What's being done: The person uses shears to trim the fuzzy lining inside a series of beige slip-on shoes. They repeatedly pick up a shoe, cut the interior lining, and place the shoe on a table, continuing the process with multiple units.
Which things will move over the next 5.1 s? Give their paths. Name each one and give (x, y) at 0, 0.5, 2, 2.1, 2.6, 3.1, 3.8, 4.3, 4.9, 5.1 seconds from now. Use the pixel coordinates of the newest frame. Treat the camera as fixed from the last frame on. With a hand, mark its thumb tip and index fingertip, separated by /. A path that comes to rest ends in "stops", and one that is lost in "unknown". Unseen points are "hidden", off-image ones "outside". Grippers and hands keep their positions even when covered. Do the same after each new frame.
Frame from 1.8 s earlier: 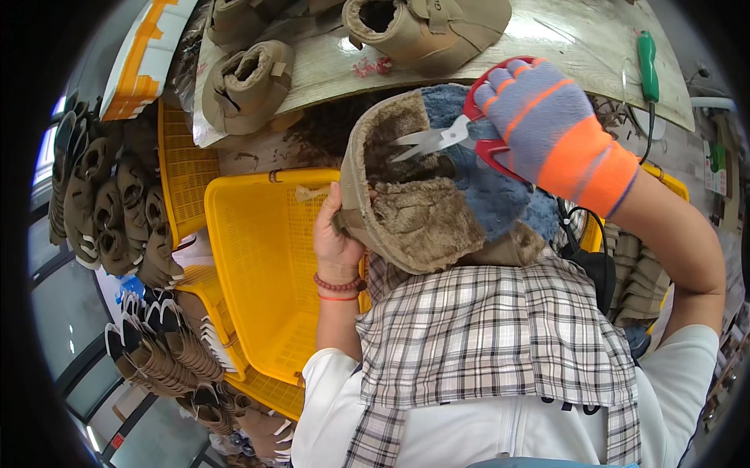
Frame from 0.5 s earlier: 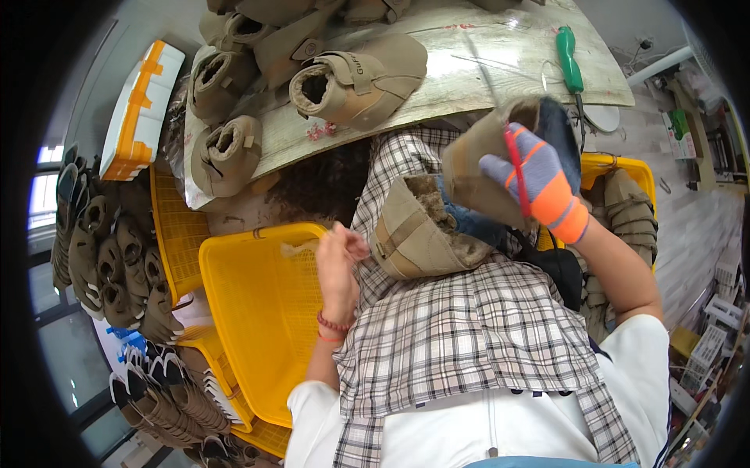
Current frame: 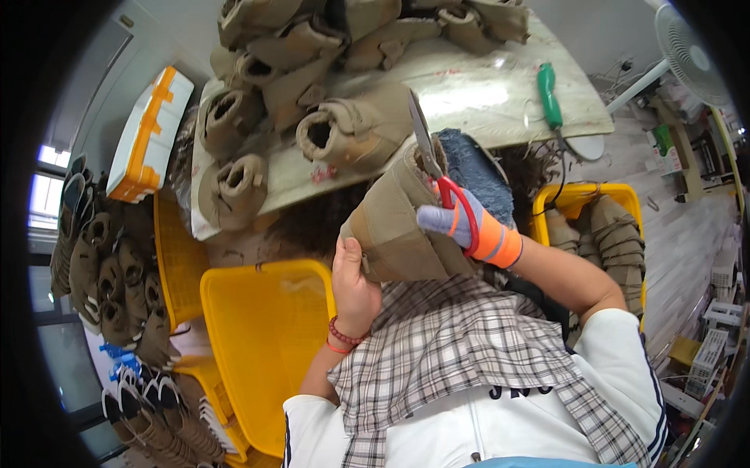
red-handled shears: (439, 178) (501, 67) (384, 239) (384, 239) (386, 234) (391, 243) (399, 250) (389, 270) (436, 243) (453, 216)
beige fur-lined shoe: (463, 187) (504, 73) hidden hidden hidden hidden hidden hidden hidden hidden
beige fur-lined shoe: (393, 228) (458, 87) hidden hidden hidden hidden hidden hidden hidden hidden
beige fur-lined shoe: (355, 129) (355, 129) (375, 269) (375, 269) (376, 268) (377, 267) (373, 269) (373, 268) (376, 263) (364, 237)
left hand: (346, 236)/(364, 213) (313, 151)/(315, 130) (308, 270)/(326, 271) (307, 270)/(326, 269) (305, 273)/(324, 269) (312, 273)/(329, 275) (313, 291)/(325, 284) (316, 289)/(327, 284) (308, 291)/(325, 280) (289, 283)/(305, 264)
right hand: (416, 230)/(402, 194) (474, 96)/(477, 79) (398, 235)/(399, 219) (401, 235)/(397, 215) (402, 232)/(400, 212) (407, 241)/(410, 225) (417, 247)/(414, 229) (410, 259)/(413, 252) (451, 251)/(447, 226) (452, 239)/(458, 211)

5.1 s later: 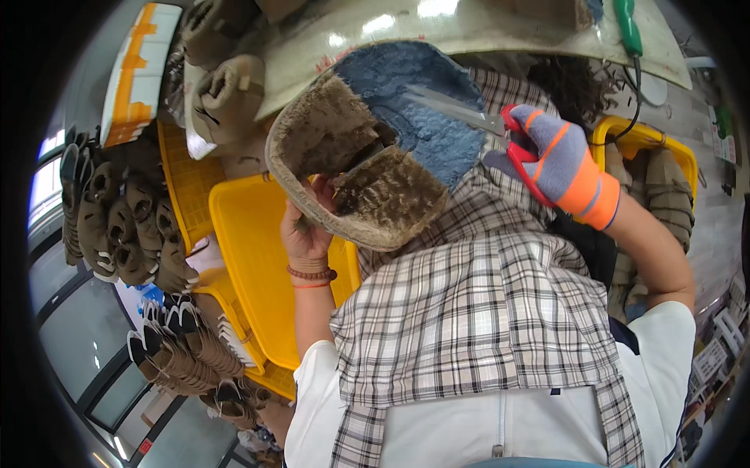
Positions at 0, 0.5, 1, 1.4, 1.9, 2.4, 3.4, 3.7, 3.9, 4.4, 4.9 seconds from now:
red-handled shears: (498, 126) (456, 130) (442, 130) (511, 97) (655, 20) outside (566, 80) (398, 122) (381, 127) (365, 133) (449, 170)
beige fur-lined shoe: (373, 145) (413, 105) (414, 110) (442, 120) hidden outside outside stops
beige fur-lined shoe: (229, 98) (229, 98) (229, 98) (229, 98) (229, 98) (229, 98) (332, 114) (392, 160) (398, 163) (403, 178) (406, 176)
left hand: (285, 203)/(305, 178) (293, 164)/(324, 142) (295, 166)/(327, 144) (305, 161)/(340, 135) outside outside (273, 151)/(289, 130) (347, 179)/(356, 175) (342, 188)/(354, 184) (345, 203)/(351, 185) (357, 208)/(358, 190)
right hand: (493, 158)/(505, 121) (484, 131)/(491, 100) (481, 115)/(480, 107) (527, 125)/(535, 90) (643, 32)/(652, 19) outside (514, 79)/(516, 42) (399, 152)/(398, 134) (393, 152)/(399, 136) (392, 162)/(395, 138) (475, 171)/(471, 148)

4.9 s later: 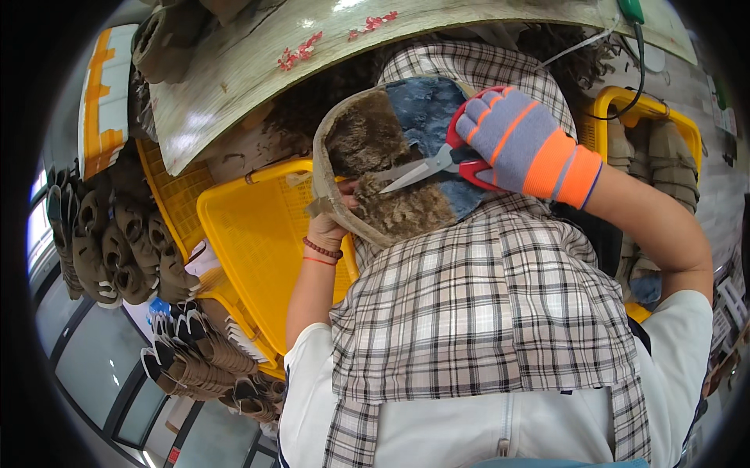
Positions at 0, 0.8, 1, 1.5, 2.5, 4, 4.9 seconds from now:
red-handled shears: (443, 160) (452, 148) (422, 165) (449, 148) hidden outside (511, 122)
beige fur-lined shoe: (168, 43) (168, 43) (168, 43) (168, 43) (168, 43) (124, 118) (414, 194)
left hand: (347, 201)/(347, 181) (354, 204)/(351, 178) (353, 204)/(347, 179) (351, 204)/(347, 178) outside (123, 191)/(107, 188) (372, 257)/(369, 268)
right hand: (472, 159)/(466, 134) (479, 156)/(475, 128) (452, 168)/(445, 140) (472, 157)/(475, 132) unknown

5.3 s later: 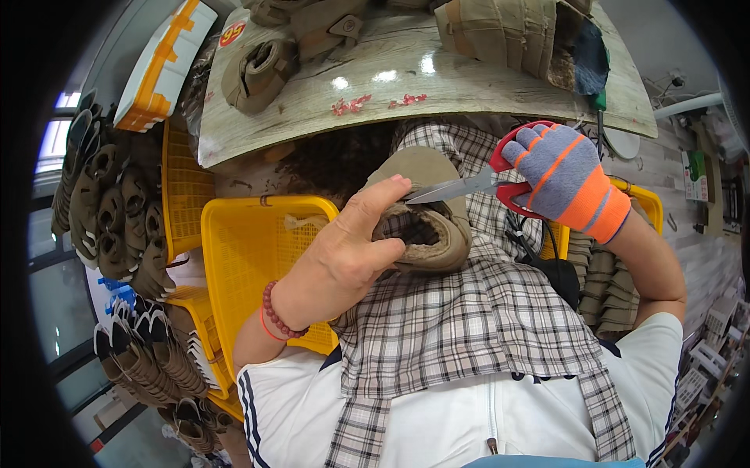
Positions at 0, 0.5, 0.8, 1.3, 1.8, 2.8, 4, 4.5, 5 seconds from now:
red-handled shears: (487, 179) (472, 143) (406, 164) (409, 158) (449, 164) (478, 170) (504, 244) (501, 243) (504, 236)
beige fur-lined shoe: (420, 213) (419, 211) (417, 225) (418, 232) (424, 228) (436, 219) stops
left hand: (384, 252)/(384, 250) (372, 256)/(382, 245) (393, 278)/(393, 264) (385, 256)/(393, 248) (391, 255)/(411, 241) (426, 203)/(427, 200) stops
right hand: (511, 190)/(510, 164) (466, 192)/(467, 160) (417, 200)/(423, 171) (413, 197)/(409, 179) (438, 205)/(433, 189) (465, 203)/(467, 185) (515, 262)/(524, 240) (512, 265)/(531, 242) (522, 253)/(532, 233)

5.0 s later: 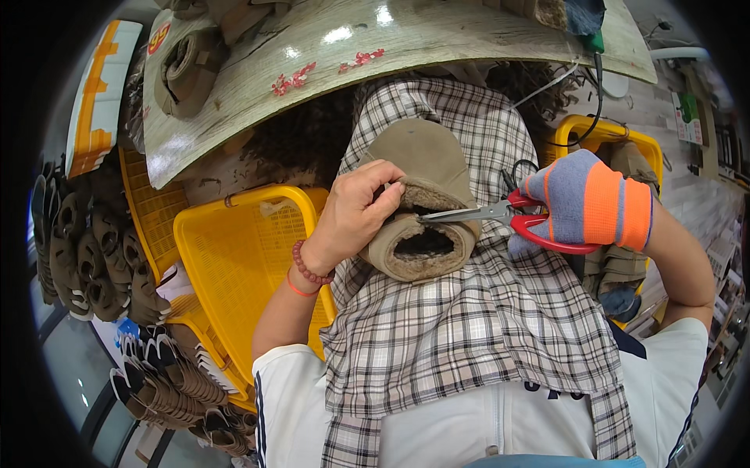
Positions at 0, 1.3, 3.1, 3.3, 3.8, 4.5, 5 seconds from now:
red-handled shears: (502, 212) (495, 190) (465, 152) (447, 160) (392, 203) (372, 206) (373, 162)
beige fur-lined shoe: (417, 201) (418, 200) (351, 171) (360, 183) (350, 195) stops
left hand: (397, 187)/(400, 185) (398, 188)/(401, 186) (313, 212)/(308, 195) (316, 219)/(314, 203) (325, 241)/(310, 238) (328, 242)/(308, 243) (284, 213)/(295, 199)
right hand: (525, 234)/(534, 204) (528, 200)/(521, 168) (472, 189)/(479, 144) (462, 184)/(466, 150) (418, 195)/(418, 183) (405, 195)/(407, 190) (402, 160)/(397, 139)

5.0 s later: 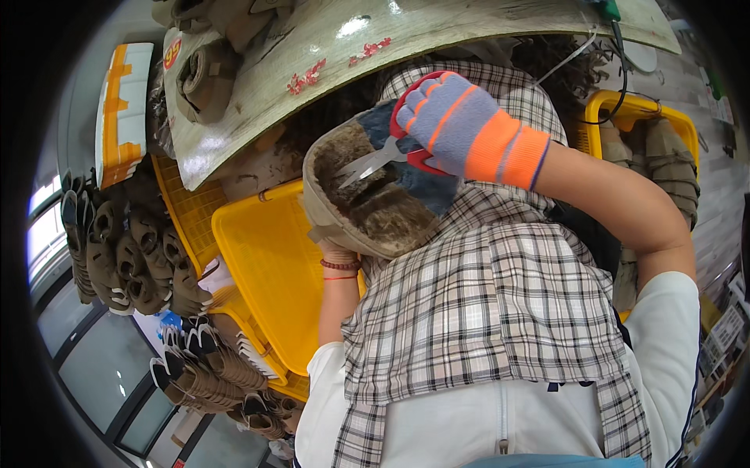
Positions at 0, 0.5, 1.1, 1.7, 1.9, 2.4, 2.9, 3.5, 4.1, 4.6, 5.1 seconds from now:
red-handled shears: (390, 152) (378, 146) (418, 114) hidden hidden outside outside (440, 164) (414, 173) (414, 195) (404, 196)
beige fur-lined shoe: (377, 181) (380, 181) (384, 170) hidden hidden outside outside outside hidden hidden hidden
beige fur-lined shoe: (206, 80) (206, 80) (206, 80) (206, 80) (206, 80) (206, 80) (209, 104) (404, 188) (402, 203) (391, 201) (390, 197)
left hand: (315, 205)/(325, 191) (320, 194)/(336, 172) (320, 187)/(328, 166) outside outside outside (174, 125)/(168, 114) (348, 216)/(359, 200) (350, 236)/(356, 217) (347, 232)/(353, 217) (350, 230)/(353, 215)
right hand: (419, 147)/(412, 127) (401, 130)/(402, 120) (425, 147)/(434, 116) unknown

